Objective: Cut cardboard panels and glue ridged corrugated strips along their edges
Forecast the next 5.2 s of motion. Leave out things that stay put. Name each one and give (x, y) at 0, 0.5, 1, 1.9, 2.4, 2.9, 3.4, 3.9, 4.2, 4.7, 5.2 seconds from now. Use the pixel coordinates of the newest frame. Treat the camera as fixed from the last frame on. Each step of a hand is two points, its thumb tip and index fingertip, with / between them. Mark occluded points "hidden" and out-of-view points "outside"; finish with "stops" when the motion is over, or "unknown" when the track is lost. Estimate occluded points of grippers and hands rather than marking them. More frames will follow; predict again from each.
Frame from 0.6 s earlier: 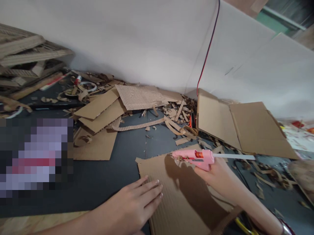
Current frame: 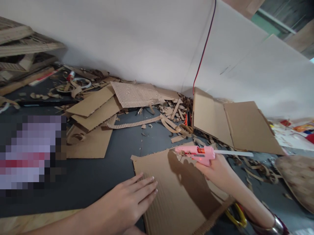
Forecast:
pink hot glue gun: (199, 153) (201, 154) (201, 153) (210, 151) (215, 151) (216, 150) (220, 149) (234, 153) (225, 152) (243, 158) (233, 152)
left hand: outside/(158, 192) outside/(157, 192) outside/(159, 193) outside/(160, 195) outside/(160, 196) outside/(160, 194) outside/(160, 194) outside/(158, 195) (148, 234)/(158, 194) (142, 209)/(156, 195) (146, 217)/(160, 200)
right hand: (200, 161)/(186, 155) (200, 161)/(195, 163) (200, 161)/(190, 160) (207, 159)/(197, 153) (211, 159)/(213, 166) (213, 156)/(207, 155) (216, 155)/(217, 161) (221, 156)/(220, 154) (220, 156)/(215, 154) (230, 158)/(238, 169) (223, 152)/(235, 169)

